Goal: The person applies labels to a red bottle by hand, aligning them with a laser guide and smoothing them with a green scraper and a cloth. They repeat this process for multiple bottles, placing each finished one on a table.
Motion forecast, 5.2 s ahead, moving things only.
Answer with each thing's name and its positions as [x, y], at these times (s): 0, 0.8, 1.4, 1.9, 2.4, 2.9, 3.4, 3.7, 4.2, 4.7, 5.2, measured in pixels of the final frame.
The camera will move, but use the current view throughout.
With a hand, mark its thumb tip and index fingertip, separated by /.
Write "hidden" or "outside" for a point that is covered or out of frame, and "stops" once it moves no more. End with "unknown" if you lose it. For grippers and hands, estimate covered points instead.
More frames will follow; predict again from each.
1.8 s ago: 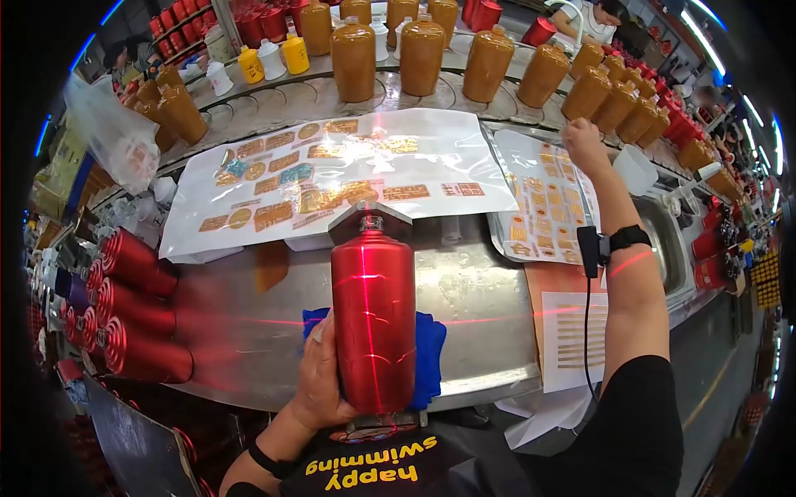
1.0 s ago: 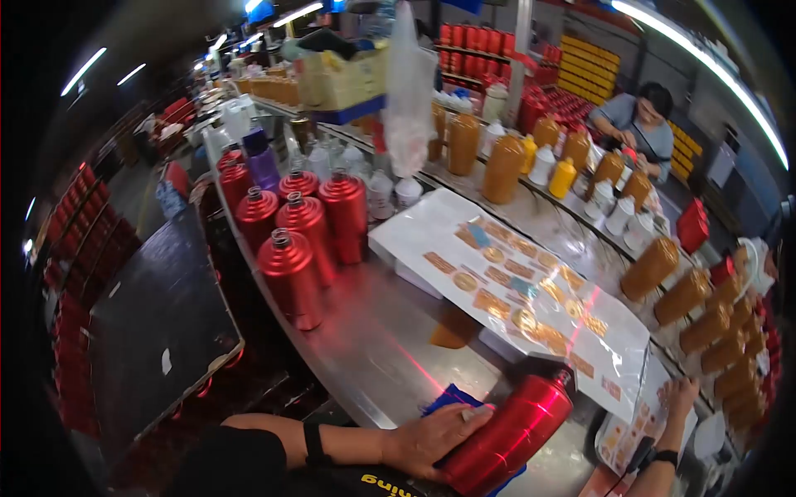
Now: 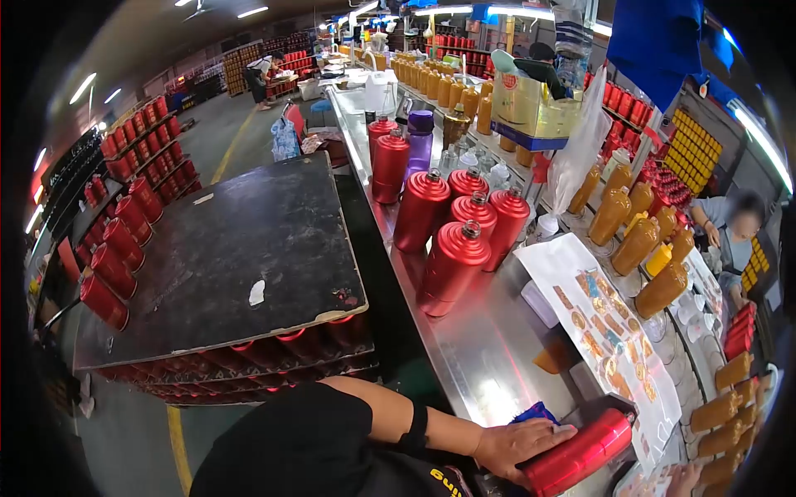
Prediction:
gold Chinese character decal: hidden [634, 485] [605, 448] [601, 450] [604, 449] [596, 449] stops
left hand: [528, 488]/[574, 426] [522, 494]/[583, 432] [599, 450]/[606, 411] [598, 454]/[607, 410] unknown
right hand: [671, 474]/[685, 463] [645, 494]/[650, 496] [625, 440]/[630, 441] [623, 437]/[630, 437] [623, 435]/[631, 439] [605, 462]/[613, 447] [600, 463]/[614, 444] [597, 462]/[617, 442] [589, 458]/[617, 442] [589, 459]/[616, 445] [622, 476]/[630, 466]

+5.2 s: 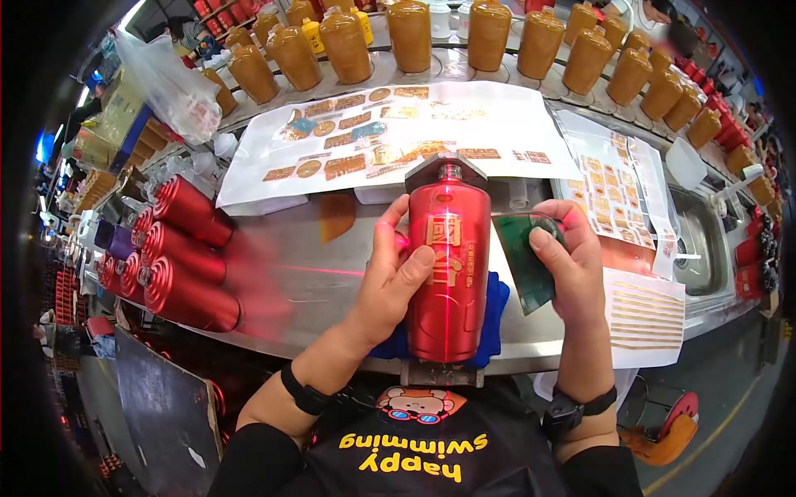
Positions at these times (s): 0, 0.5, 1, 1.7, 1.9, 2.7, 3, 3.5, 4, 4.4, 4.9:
green scraper: [525, 258] [517, 243] [515, 260] [507, 262] hidden hidden hidden hidden hidden hidden hidden
left hand: [431, 249]/[415, 200] [463, 248]/[421, 178] [468, 248]/[424, 173] [438, 242]/[412, 195] [440, 211]/[410, 174] [450, 211]/[434, 178] [436, 206]/[434, 175] [439, 244]/[414, 186] [429, 224]/[417, 185] [426, 200]/[429, 181] [440, 274]/[406, 202]
right hand: [528, 235]/[527, 211] [511, 221]/[503, 203] [511, 242]/[502, 218] [504, 288]/[475, 251] [511, 283]/[476, 243] [520, 272]/[500, 227] [502, 240]/[491, 194] [459, 258]/[490, 203] [458, 261]/[488, 201] [460, 254]/[486, 200] [448, 263]/[485, 201]

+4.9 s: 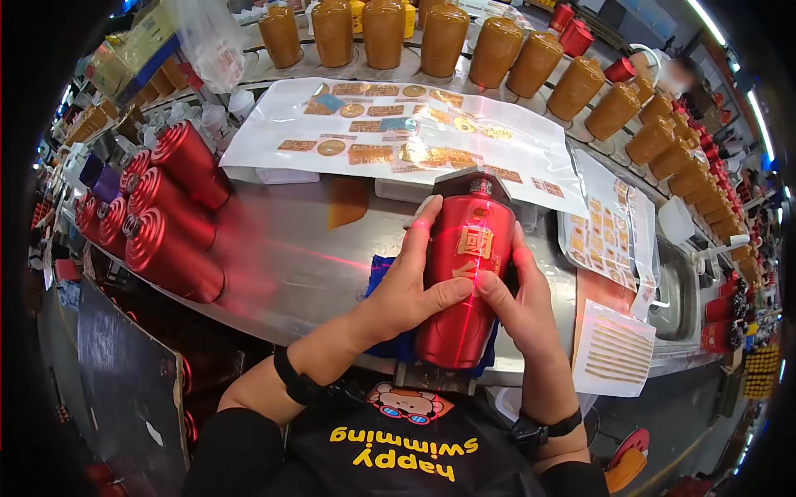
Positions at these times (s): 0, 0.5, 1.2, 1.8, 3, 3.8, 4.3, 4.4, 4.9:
green scraper: hidden hidden hidden hidden hidden hidden [524, 263] [505, 250] [546, 229]
left hand: [471, 284]/[436, 206] [449, 256]/[437, 201] [450, 280]/[427, 209] [480, 273]/[495, 217] [443, 204]/[455, 186] [474, 215]/[460, 176] [472, 204]/[486, 164] [461, 193]/[467, 152] [487, 251]/[495, 194]
right hand: [477, 275]/[510, 221] [469, 279]/[510, 225] [501, 268]/[509, 226] [502, 264]/[509, 224] [481, 238]/[512, 205] [498, 230]/[505, 205] [528, 249]/[532, 226] [515, 226]/[518, 207] [548, 208]/[550, 196]

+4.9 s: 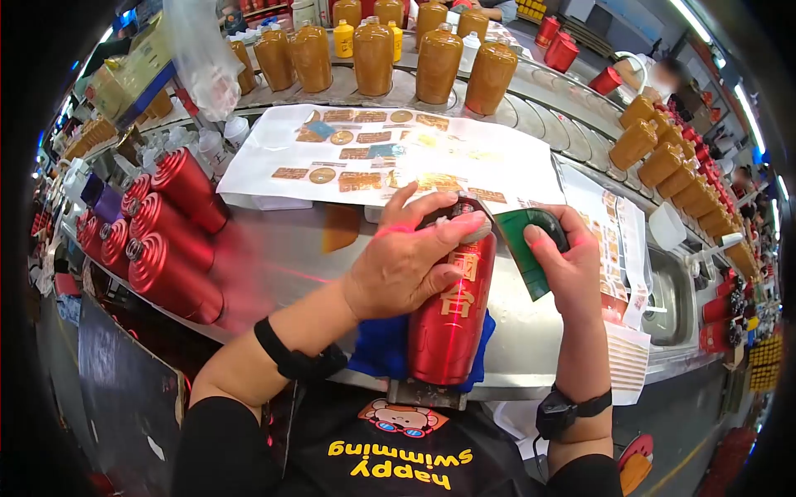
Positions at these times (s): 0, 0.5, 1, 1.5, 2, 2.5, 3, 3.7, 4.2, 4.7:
gold band decal with round medallion: hidden hidden hidden hidden hidden hidden [558, 220] [443, 344] [449, 338] [448, 337]
green scraper: [526, 248] [489, 284] [480, 382] hidden hidden hidden [602, 231] hidden hidden hidden
left hand: [466, 274]/[474, 218] [439, 382]/[418, 292] [434, 392]/[429, 306] [449, 302]/[463, 233] [408, 310]/[412, 244] [411, 262]/[410, 209] [567, 195]/[559, 175] [399, 342]/[411, 335] [402, 336]/[413, 327] [405, 335]/[413, 333]
right hand: [528, 229]/[530, 216] [482, 306]/[475, 291] [481, 381]/[480, 363] [525, 172]/[498, 156] [553, 168]/[557, 165] [556, 145]/[560, 147] [572, 215]/[569, 194] [494, 354]/[496, 361] [494, 346]/[503, 361] [490, 341]/[497, 354]

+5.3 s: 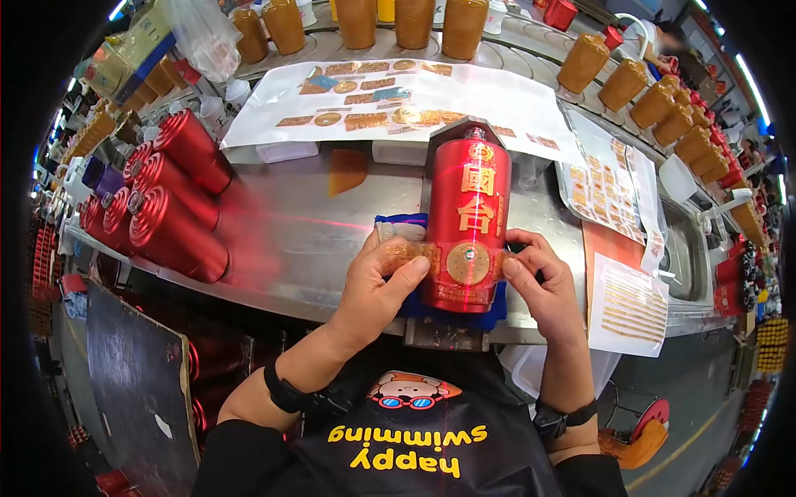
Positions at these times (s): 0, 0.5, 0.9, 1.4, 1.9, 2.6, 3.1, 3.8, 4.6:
green scraper: hidden hidden [529, 288] [533, 300] [529, 321] [503, 339] [503, 332] [508, 332] [519, 304]
left hand: [422, 264]/[428, 258] [423, 263]/[426, 261] [432, 275]/[405, 212] [451, 282]/[422, 214] [470, 326]/[461, 246] [468, 326]/[475, 276] [469, 322]/[489, 292] [468, 326]/[488, 299] [449, 307]/[432, 231]
right hand: [504, 265]/[509, 278] [507, 265]/[506, 266] [502, 317]/[496, 287] [500, 320]/[494, 296] [536, 311]/[530, 280] [509, 324]/[501, 302] [511, 318]/[503, 296] [518, 320]/[512, 298] [508, 322]/[488, 296]

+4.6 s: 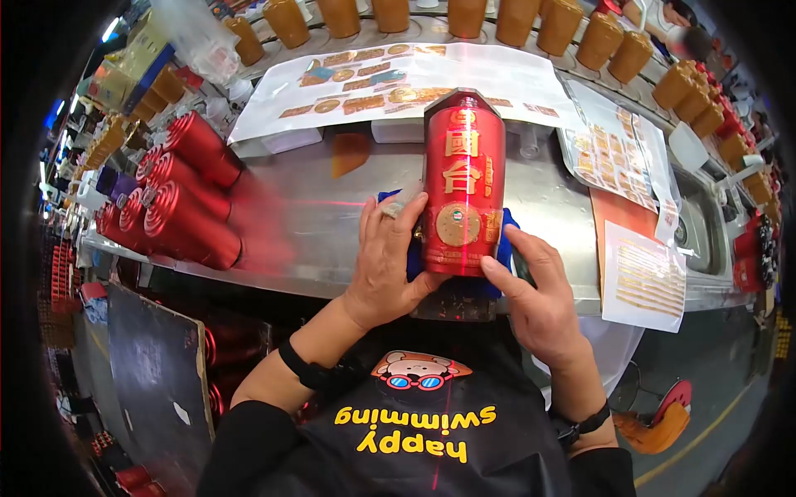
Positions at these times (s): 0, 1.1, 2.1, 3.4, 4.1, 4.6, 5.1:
gold Chinese character decal: [461, 159] [471, 162] [495, 159] [493, 156] [491, 161] [450, 161] [438, 158]
gold band decal with round medallion: [458, 225] [471, 227] [472, 229] [460, 225] [458, 225] [447, 224] [442, 223]
green scraper: [520, 267] hidden hidden hidden hidden hidden [538, 243]
left hand: [450, 274]/[425, 197] [460, 215]/[420, 159] [452, 211]/[419, 163] [421, 206]/[416, 166] [455, 277]/[419, 190] [458, 281]/[421, 185] [464, 284]/[427, 183]
right hand: [511, 288]/[485, 259] [494, 283]/[494, 234] [486, 283]/[488, 223] [484, 284]/[473, 224] [483, 286]/[475, 228] [515, 264]/[520, 217] [541, 222]/[542, 212]

